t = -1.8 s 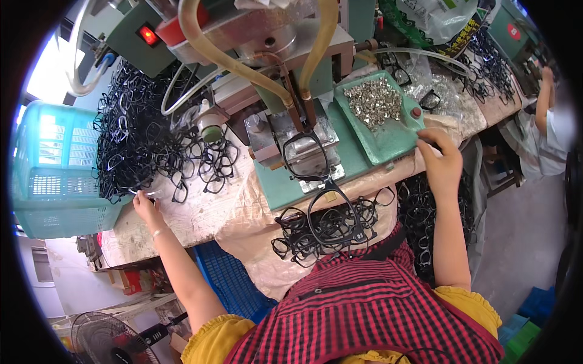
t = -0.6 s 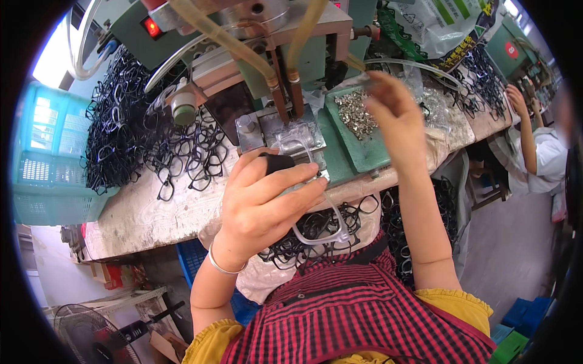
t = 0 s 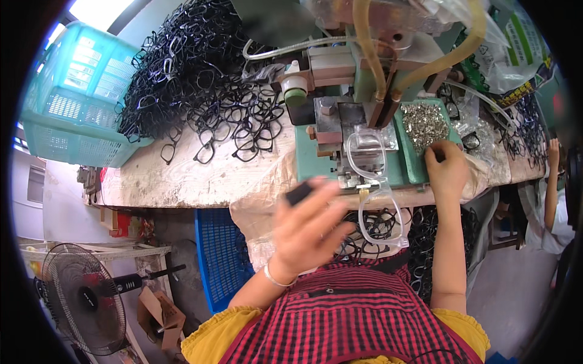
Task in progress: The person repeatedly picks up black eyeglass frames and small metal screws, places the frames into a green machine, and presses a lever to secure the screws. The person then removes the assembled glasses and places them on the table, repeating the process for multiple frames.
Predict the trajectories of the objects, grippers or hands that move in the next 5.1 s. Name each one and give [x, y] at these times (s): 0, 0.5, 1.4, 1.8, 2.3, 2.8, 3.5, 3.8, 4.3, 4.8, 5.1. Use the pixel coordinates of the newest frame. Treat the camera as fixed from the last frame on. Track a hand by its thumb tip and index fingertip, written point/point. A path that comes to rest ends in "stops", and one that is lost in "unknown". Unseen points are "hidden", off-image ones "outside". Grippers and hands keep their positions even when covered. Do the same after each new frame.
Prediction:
black eyeglass frame: hidden [274, 92] [239, 148] [345, 185] [372, 192] [371, 189] [371, 189] [371, 189] hidden hidden hidden
black eyeglass frame: hidden hidden hidden hidden hidden hidden [227, 114] [248, 153] [379, 202] [376, 187] [380, 189]
left hand: [346, 221]/[342, 196] [278, 101]/[275, 96] [217, 143]/[212, 120] [356, 182]/[364, 169] [376, 214]/[383, 186] [177, 165]/[164, 153] [232, 119]/[232, 125] [232, 141]/[250, 131] [381, 181]/[391, 197] [379, 166]/[394, 184] [236, 358]/outside
right hand: [431, 151]/[436, 150] [429, 135]/[429, 129] [385, 126]/[397, 96] [403, 138]/[408, 102] [423, 141]/[428, 134] [425, 128]/[430, 127] [404, 130]/[405, 117] [385, 128]/[404, 102] [422, 154]/[420, 136] [432, 157]/[436, 153] [428, 155]/[433, 154]

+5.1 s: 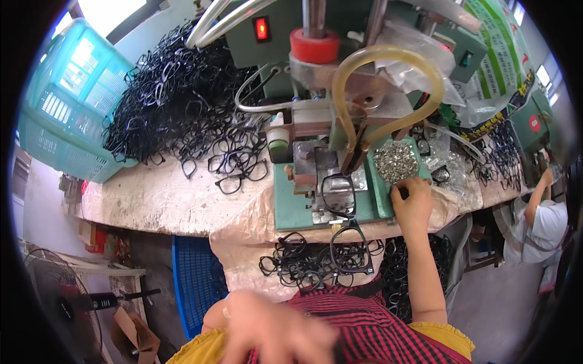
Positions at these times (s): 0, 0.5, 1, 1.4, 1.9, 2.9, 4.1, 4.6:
black eyeglass frame: [242, 177] [242, 177] [237, 171] [223, 217] [331, 225] [380, 210] hidden hidden
black eyeglass frame: hidden hidden hidden hidden hidden [215, 168] [206, 152] [333, 222]
left hand: outside [211, 360]/[253, 359] [248, 184]/[250, 175] [180, 182]/[212, 171] [348, 247]/[354, 232] [218, 167]/[219, 163] [203, 132]/[244, 128] [356, 199]/[358, 219]
right hand: [397, 188]/[402, 186] [400, 182]/[402, 179] [371, 171]/[375, 160] [350, 166]/[361, 142] [399, 187]/[399, 175] [416, 189]/[417, 185] [351, 167]/[363, 142] [408, 185]/[408, 175]

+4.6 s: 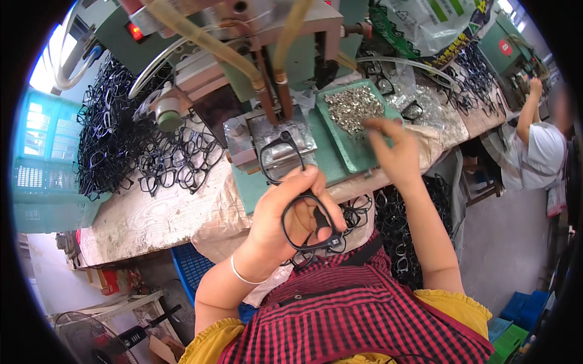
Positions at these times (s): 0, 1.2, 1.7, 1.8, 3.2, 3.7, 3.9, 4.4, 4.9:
black eyeglass frame: [299, 193] [318, 187] [318, 187] [318, 187] hidden hidden hidden hidden hidden
black eyeglass frame: hidden [183, 164] [171, 195] [155, 199] [299, 190] [304, 191] stops
black eyeglass frame: hidden hidden hidden hidden hidden hidden hidden [196, 175] [185, 189]
left hand: [305, 165]/[314, 186] [203, 171]/[199, 168] [159, 176]/[164, 176] [129, 179]/[145, 181] [305, 168]/[318, 180] [285, 213]/[294, 216] [187, 196]/[184, 196] [198, 153]/[192, 154] [174, 156]/[181, 151]
right hand: [376, 132]/[372, 121] [364, 119]/[367, 116] [356, 118]/[359, 115] [358, 115]/[360, 112] [364, 101]/[368, 96] [343, 112]/[345, 108] [385, 111]/[382, 105] [386, 133]/[387, 125] [310, 119]/[317, 95]

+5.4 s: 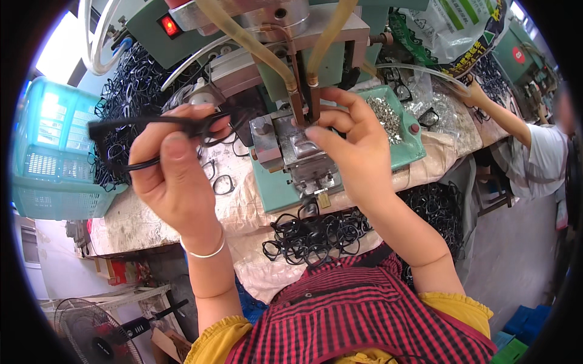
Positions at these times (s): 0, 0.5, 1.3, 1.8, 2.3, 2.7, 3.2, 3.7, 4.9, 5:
black eyeglass frame: [173, 132] [321, 190] [319, 190] [319, 190] [319, 190] hidden hidden hidden hidden hidden
black eyeglass frame: hidden hidden hidden [195, 165] [179, 186] [321, 216] [323, 187] [342, 180] hidden hidden
black eyeglass frame: hidden hidden hidden hidden hidden hidden hidden hidden [149, 147] [195, 185]
left hand: [159, 154]/[171, 128] [328, 202]/[331, 189] [207, 172]/[205, 169] [194, 148]/[192, 148] [159, 176]/[185, 167] [315, 181]/[328, 195] [313, 176]/[327, 185] [207, 135]/[206, 121] [129, 131]/[162, 112] [180, 154]/[223, 147]
right hand: [313, 136]/[322, 97] [369, 127]/[371, 118] [381, 103]/[375, 96] [403, 138]/[401, 128] [316, 130]/[327, 92] [360, 127]/[360, 109] [357, 110]/[359, 110] [378, 106]/[377, 100] [310, 137]/[318, 98] [318, 142]/[319, 105]

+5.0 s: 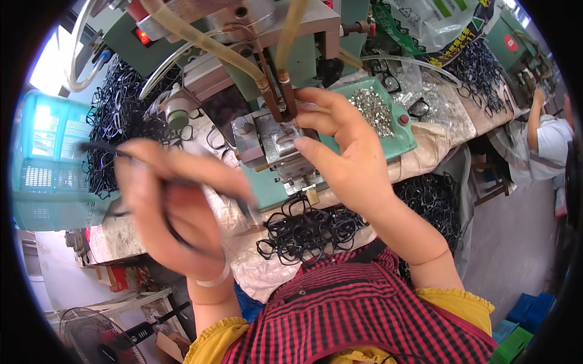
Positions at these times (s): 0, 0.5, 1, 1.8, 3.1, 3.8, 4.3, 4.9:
black eyeglass frame: [169, 196] [305, 191] [312, 187] [312, 187] hidden hidden hidden hidden
black eyeglass frame: hidden hidden hidden [164, 172] [304, 191] [304, 191] [304, 191] hidden
black eyeglass frame: hidden hidden hidden hidden hidden hidden [187, 172] [304, 192]
left hand: [151, 167]/[192, 155] [304, 166]/[319, 178] [201, 150]/[198, 135] [173, 168]/[176, 169] [246, 224]/[239, 215] [146, 181]/[152, 183] [185, 163]/[191, 162] [307, 203]/[308, 191]
right hand: [298, 140]/[297, 102] [350, 119]/[351, 111] [365, 97]/[363, 90] [317, 124]/[319, 106] [366, 102]/[363, 95] [413, 147]/[414, 140] [308, 123]/[313, 103] [363, 118]/[365, 108]

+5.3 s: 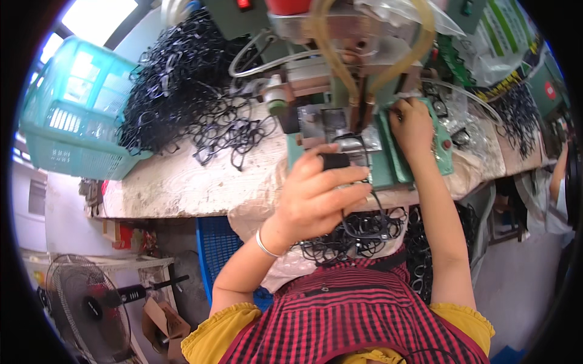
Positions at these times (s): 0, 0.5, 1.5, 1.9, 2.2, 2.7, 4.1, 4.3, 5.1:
black eyeglass frame: hidden hidden [242, 163] [309, 197] [350, 188] [370, 192] hidden hidden hidden
black eyeglass frame: hidden hidden hidden hidden hidden hidden [193, 156] [318, 201] [393, 180]
left hand: [358, 202]/[362, 190] [208, 115]/[203, 119] [238, 148]/[243, 150] [330, 194]/[330, 187] [363, 199]/[364, 187] [187, 161]/[183, 157] [198, 163]/[204, 145] [329, 207]/[331, 198] [255, 151]/[245, 146]
right hand: [398, 116]/[401, 116] [414, 118]/[414, 113] [368, 131]/[379, 107] [384, 134]/[385, 115] [408, 139]/[410, 133] [439, 142]/[438, 134] [360, 130]/[371, 97] [382, 140]/[383, 112] [434, 138]/[436, 128]

